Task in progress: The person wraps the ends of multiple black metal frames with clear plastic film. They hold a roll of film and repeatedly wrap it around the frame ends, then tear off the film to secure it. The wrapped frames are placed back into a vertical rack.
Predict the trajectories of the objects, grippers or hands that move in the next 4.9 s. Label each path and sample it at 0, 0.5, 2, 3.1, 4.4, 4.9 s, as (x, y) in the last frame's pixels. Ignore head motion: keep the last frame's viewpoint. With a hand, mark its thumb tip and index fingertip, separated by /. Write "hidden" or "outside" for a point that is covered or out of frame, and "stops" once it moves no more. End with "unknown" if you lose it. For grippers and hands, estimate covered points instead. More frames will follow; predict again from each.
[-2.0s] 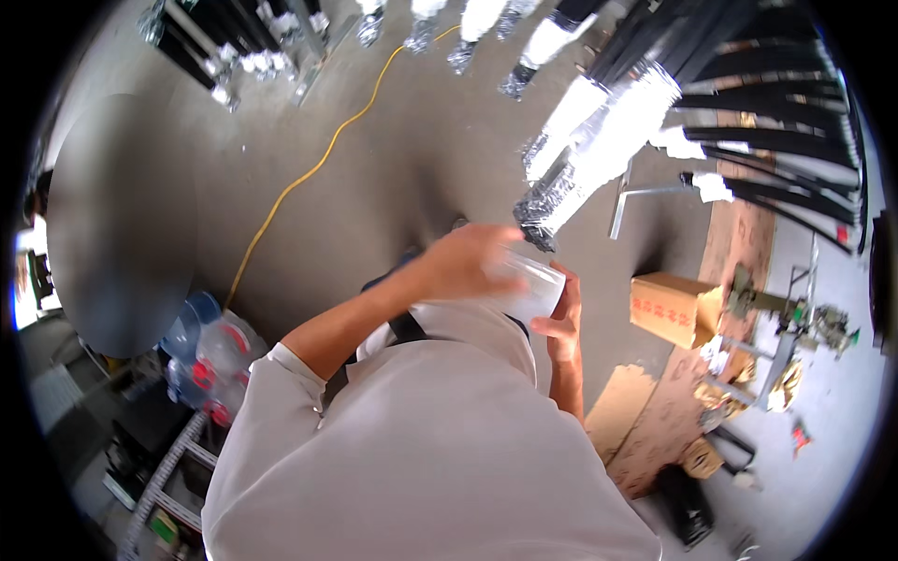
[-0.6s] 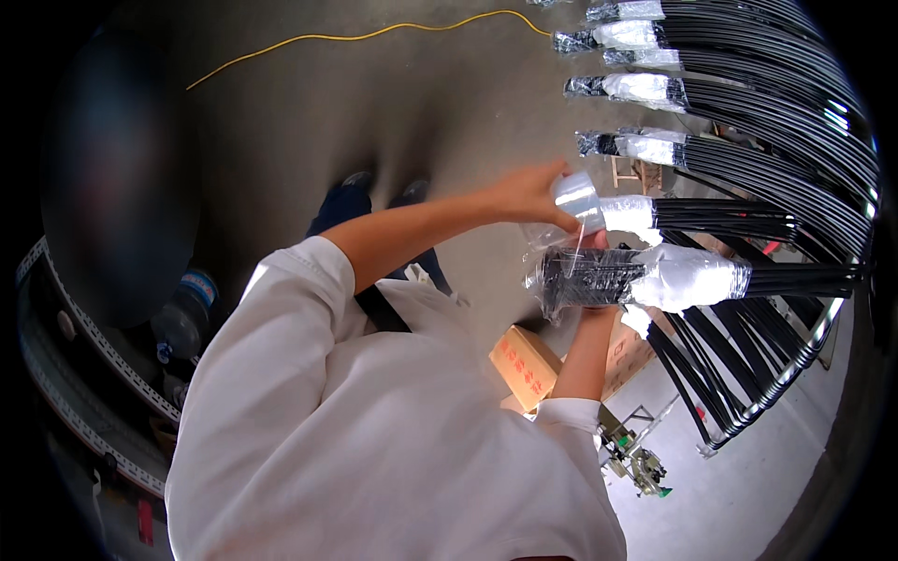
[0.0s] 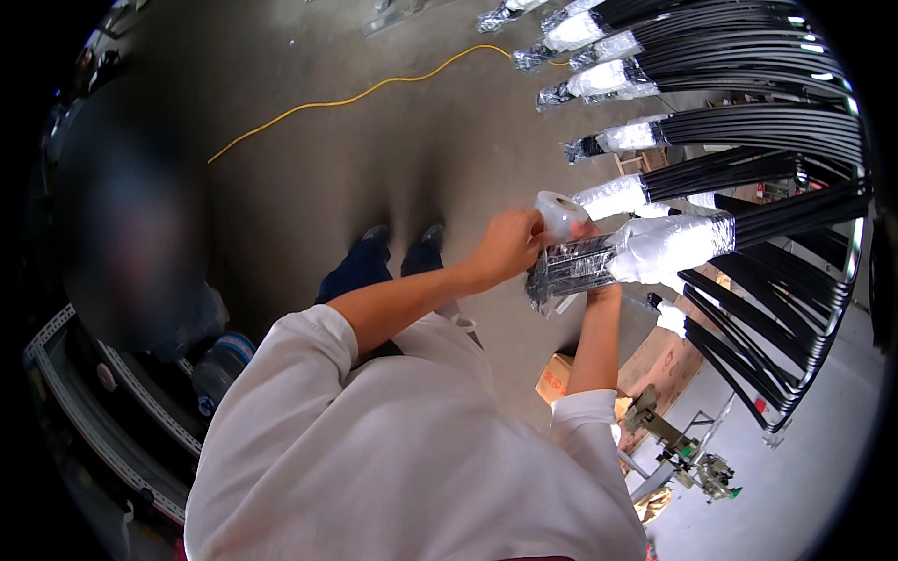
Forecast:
roll of clear plastic film: (563, 217) (553, 230) (636, 445) (620, 279) (738, 298) (788, 326)
bundle of black metal frames: (695, 238) (722, 243) (705, 260) (747, 178) (791, 230) (791, 230)
bundle of black metal frames: (688, 178) (688, 178) (688, 178) (688, 178) (816, 237) (804, 323)
left hand: (551, 248)/(538, 219) (552, 297)/(539, 248) (570, 290)/(563, 298) (570, 198)/(565, 215) (760, 244)/(762, 229) (820, 282)/(811, 273)
right hand: (578, 223)/(568, 210) (565, 231)/(558, 220) (663, 424)/(655, 418) (645, 298)/(638, 245) (735, 315)/(754, 285) (802, 343)/(803, 319)

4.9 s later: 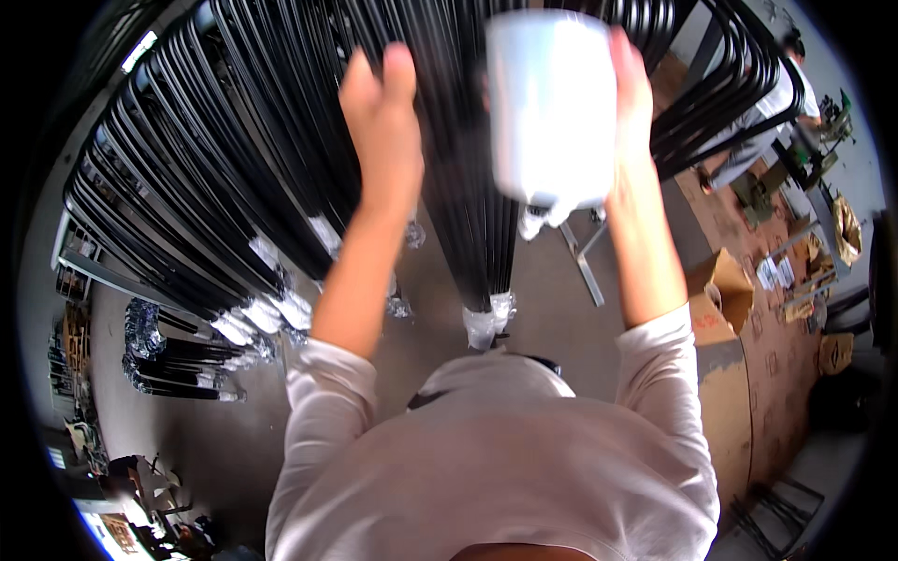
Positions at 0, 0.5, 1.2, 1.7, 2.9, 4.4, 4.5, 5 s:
roll of clear plastic film: (551, 109) (494, 72) (521, 277) (501, 278) (532, 329) (356, 60) (356, 68) (544, 325)
bundle of black metal frames: (449, 154) (441, 168) (427, 144) (429, 194) (479, 210) (460, 150) (461, 160) (473, 204)
left hand: (401, 49)/(397, 80) (415, 47)/(419, 57) (445, 256)/(445, 231) (459, 294)/(459, 284) (501, 318)/(489, 297) (467, 299)/(480, 296) (470, 302)/(480, 293) (474, 309)/(478, 294)
right hand: (594, 54)/(542, 48) (512, 16)/(482, 32) (518, 249)/(508, 253) (491, 251)/(484, 239) (535, 299)/(504, 275) (323, 13)/(321, 21) (343, 10)/(324, 29) (581, 283)/(508, 267)

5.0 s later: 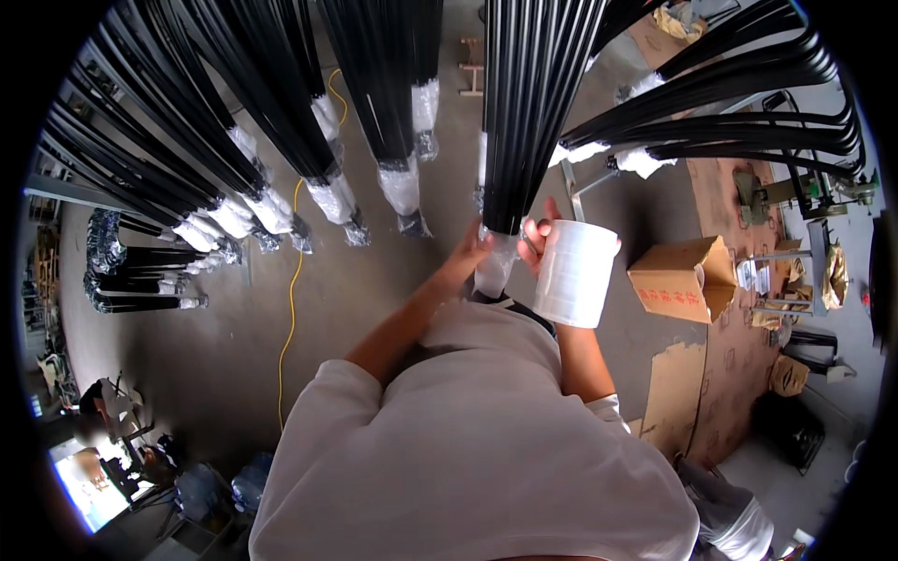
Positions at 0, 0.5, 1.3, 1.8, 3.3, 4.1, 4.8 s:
roll of clear plastic film: (575, 273) (553, 286) (528, 263) (488, 251) (546, 169) (513, 197) (524, 211)
bundle of black metal frames: (526, 119) (510, 128) (499, 68) (499, 68) (511, 66) (592, 93) (588, 93)
left hand: (487, 235)/(490, 217) (472, 201)/(486, 200) (483, 275)/(503, 276) (449, 249)/(442, 248) (470, 161)/(476, 151) (515, 226)/(515, 175) (519, 215)/(523, 187)
right hand: (624, 240)/(547, 200) (569, 253)/(524, 246) (514, 243)/(493, 237) (499, 240)/(485, 207) (525, 175)/(557, 156) (546, 225)/(536, 197) (510, 259)/(520, 234)

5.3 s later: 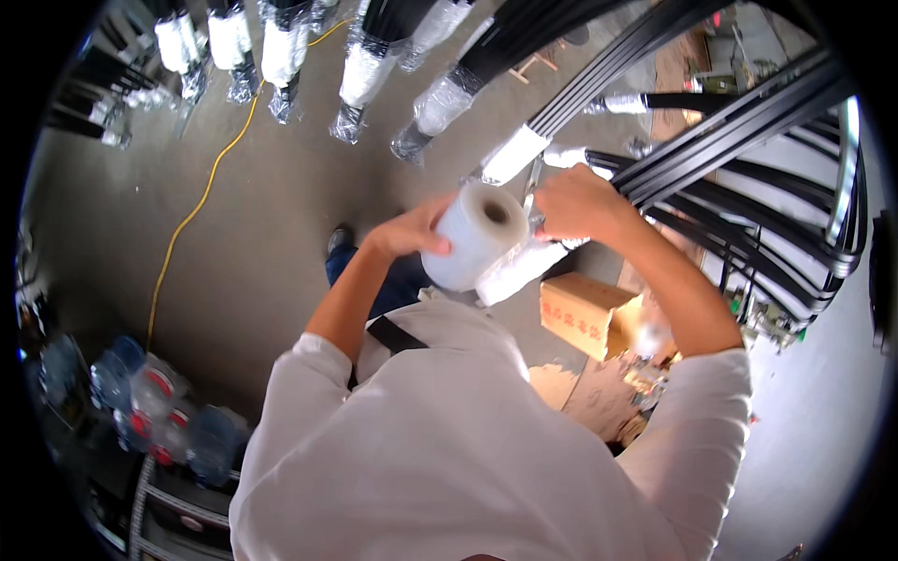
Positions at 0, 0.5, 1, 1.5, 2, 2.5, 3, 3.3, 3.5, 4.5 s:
roll of clear plastic film: (474, 236) (531, 288) (528, 281) (479, 220) (434, 169) (411, 269) (454, 296) (498, 320) (502, 239) (439, 326)
bundle of black metal frames: (681, 157) (664, 163) (644, 132) (640, 110) (578, 140) (578, 140) (578, 140) (557, 141) (579, 160) (516, 164)
left hand: (451, 250)/(491, 202) (517, 331)/(527, 255) (561, 203)/(564, 180) (558, 202)/(562, 186) (443, 205)/(430, 161) (407, 316)/(404, 241) (430, 246)/(446, 197) (491, 228)/(495, 197) (514, 255)/(517, 222) (430, 362)/(418, 303)
right hand: (547, 236)/(567, 216) (598, 317)/(604, 301) (504, 306)/(548, 263) (480, 170)/(481, 155) (460, 176)/(445, 160) (505, 255)/(507, 233) (425, 328)/(477, 274) (479, 353)/(511, 297) (497, 245)/(509, 226) (472, 315)/(457, 286)

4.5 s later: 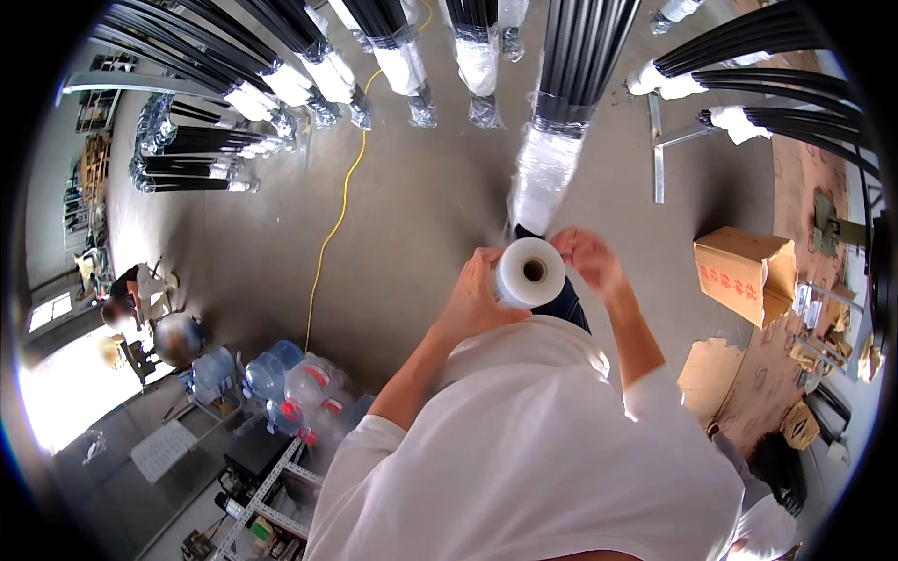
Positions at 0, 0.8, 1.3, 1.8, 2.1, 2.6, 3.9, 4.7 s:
roll of clear plastic film: (529, 273) (648, 271) (434, 259) (429, 273) (452, 287) (522, 303) (455, 276) (531, 343)
bundle of black metal frames: (568, 91) (582, 130) (554, 131) stops
left hand: (523, 313)/(503, 251) (572, 206)/(572, 180) (447, 229)/(405, 188) (434, 310)/(432, 246) (458, 328)/(459, 257) (505, 341)/(507, 280) (465, 291)/(444, 243) (505, 358)/(514, 312)
right hand: (569, 260)/(550, 233) (651, 269)/(657, 241) (434, 236)/(413, 222) (443, 260)/(402, 237) (473, 228)/(437, 220) (497, 341)/(531, 284) (477, 267)/(454, 258) (513, 363)/(549, 322)

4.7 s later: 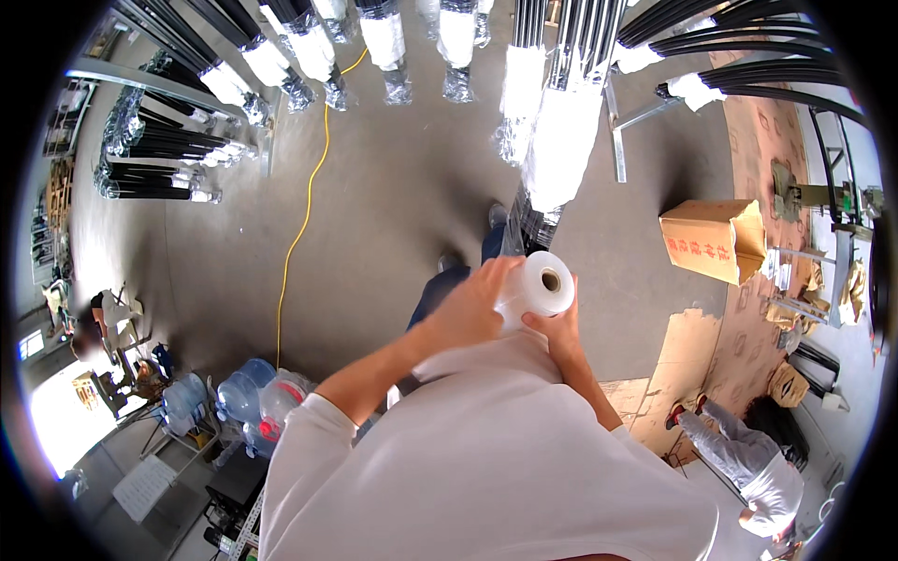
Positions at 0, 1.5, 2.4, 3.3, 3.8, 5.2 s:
roll of clear plastic film: (535, 290) (455, 243) (523, 296) (465, 231) (499, 308) (476, 336)
bundle of black metal frames: (572, 98) (572, 98) (572, 98) (548, 89) (557, 100) (493, 68)
left hand: (511, 309)/(513, 258) (479, 254)/(439, 229) (490, 293)/(521, 272) (513, 275)/(506, 208) (519, 292)/(535, 252) (460, 373)/(465, 304)
right hand: (519, 314)/(547, 270) (479, 196)/(455, 185) (520, 324)/(532, 263) (511, 199)/(499, 195) (517, 245)/(500, 246) (491, 345)/(492, 309)

